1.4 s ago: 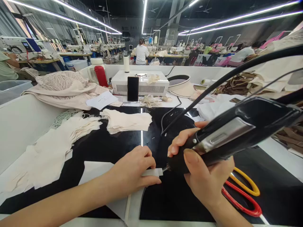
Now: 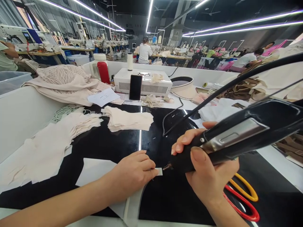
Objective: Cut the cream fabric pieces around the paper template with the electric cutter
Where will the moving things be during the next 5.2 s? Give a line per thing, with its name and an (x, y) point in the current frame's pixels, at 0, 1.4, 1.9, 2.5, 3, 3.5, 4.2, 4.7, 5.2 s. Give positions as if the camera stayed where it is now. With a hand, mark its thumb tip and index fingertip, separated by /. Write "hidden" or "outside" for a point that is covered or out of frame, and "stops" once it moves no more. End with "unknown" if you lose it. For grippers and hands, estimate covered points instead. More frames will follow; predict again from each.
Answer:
black electric cutter: (234, 136) (235, 147) (227, 153) (219, 156) (207, 138) (200, 138) (212, 144) (208, 152) (213, 155)
cream fabric piece with white panel: (127, 197) (126, 198) (127, 191) (125, 187) (125, 184) stops
left hand: (155, 172)/(158, 175) (152, 172)/(154, 175) (146, 172)/(148, 174) (147, 179)/(149, 185) (148, 177)/(149, 183) (148, 177)/(148, 183) (146, 178)/(149, 183) stops
right hand: (190, 145)/(205, 126) (190, 154)/(206, 134) (189, 154)/(207, 134) (191, 155)/(207, 134) (179, 138)/(195, 122) (171, 140)/(186, 124) (183, 142)/(200, 126) (179, 156)/(194, 134) (190, 156)/(206, 133)

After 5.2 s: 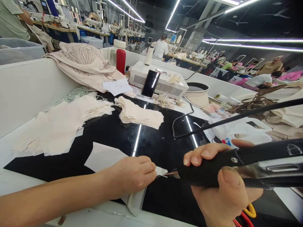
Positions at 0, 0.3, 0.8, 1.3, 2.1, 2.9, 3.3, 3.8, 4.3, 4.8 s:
black electric cutter: (249, 167) (251, 168) (262, 176) (271, 194) (274, 205) (263, 204) (266, 195) (251, 161) (244, 148) (242, 163)
cream fabric piece with white panel: (128, 173) (128, 173) (125, 164) (128, 157) (128, 158) (128, 158) (129, 157) (130, 156) (130, 156) (133, 159)
left hand: (148, 172)/(151, 178) (148, 172)/(153, 177) (131, 176)/(145, 182) (130, 172)/(145, 173) (134, 171)/(146, 171) (150, 211)/(155, 179) (151, 218)/(156, 181) (149, 221)/(156, 181) (148, 220)/(155, 182) (145, 209)/(151, 179)
right hand: (222, 163)/(238, 144) (215, 157)/(236, 143) (218, 169)/(238, 150) (224, 184)/(241, 160) (227, 198)/(246, 169) (217, 193)/(226, 170) (228, 187)/(240, 160) (200, 157)/(221, 143) (191, 145)/(210, 133) (193, 160)/(212, 144)

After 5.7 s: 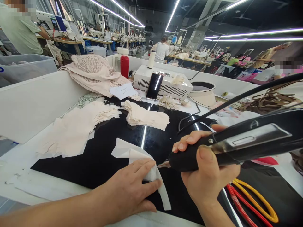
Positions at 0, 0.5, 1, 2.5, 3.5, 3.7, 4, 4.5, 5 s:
black electric cutter: (237, 141) (231, 134) (265, 165) (279, 199) (247, 193) (244, 183) (236, 175) (235, 171) (236, 163)
cream fabric piece with white panel: (141, 158) (142, 159) (151, 162) (157, 163) stops
left hand: (156, 213)/(159, 181) (153, 191)/(158, 173) (136, 164)/(143, 166) (163, 194)/(163, 188) (162, 192)/(164, 189) (163, 192)/(164, 189) (162, 195)/(164, 188) stops
right hand: (193, 141)/(213, 128) (186, 138)/(203, 124) (231, 156)/(245, 138) (245, 198)/(254, 166) (245, 195)/(247, 166) (243, 178)/(252, 157) (223, 165)/(252, 150) (216, 162)/(245, 146) (210, 153)/(236, 139)

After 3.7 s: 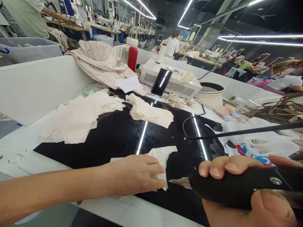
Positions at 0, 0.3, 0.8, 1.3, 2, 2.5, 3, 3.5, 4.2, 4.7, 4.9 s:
black electric cutter: (253, 188) (245, 179) (245, 175) (247, 168) (273, 182) outside outside (297, 181) (289, 170) (277, 159) (272, 154)
cream fabric piece with white panel: (159, 160) (158, 160) (158, 160) (158, 160) (156, 178) (142, 181) (139, 179) (139, 183) stops
left hand: (160, 187)/(161, 185) (159, 189)/(162, 184) (158, 189)/(162, 184) (158, 190)/(164, 183) (157, 188)/(157, 175) (154, 175)/(157, 167) (151, 169)/(155, 166) (150, 180)/(160, 173) (150, 182)/(160, 175) stops
right hand: (255, 183)/(264, 163) (233, 168)/(267, 156) (225, 164)/(259, 151) (219, 155)/(250, 143) (233, 172)/(253, 155) (234, 173)/(252, 155) (234, 175)/(251, 155) (227, 171)/(248, 154) (228, 161)/(250, 148) (217, 151)/(237, 140) (211, 146)/(232, 137)

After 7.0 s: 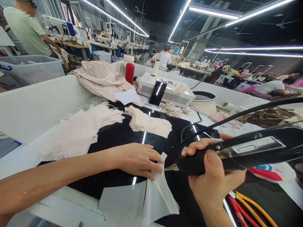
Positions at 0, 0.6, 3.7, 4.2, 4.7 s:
black electric cutter: (241, 151) (237, 143) hidden hidden hidden
cream fabric piece with white panel: (146, 195) (146, 195) (142, 205) (147, 217) outside
left hand: (155, 181)/(158, 174) (155, 182)/(159, 175) (152, 214)/(135, 199) unknown
right hand: (203, 146)/(222, 136) (200, 139)/(218, 131) (192, 204)/(180, 194) (227, 204)/(218, 185) (232, 203)/(222, 186)

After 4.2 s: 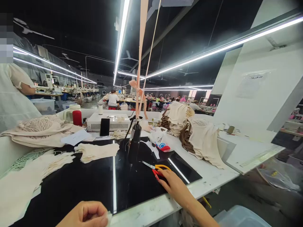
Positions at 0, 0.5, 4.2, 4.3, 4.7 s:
cream fabric piece with white panel: (103, 222) outside outside outside outside
red and yellow scissors: (158, 170) (160, 173) hidden hidden (157, 186)

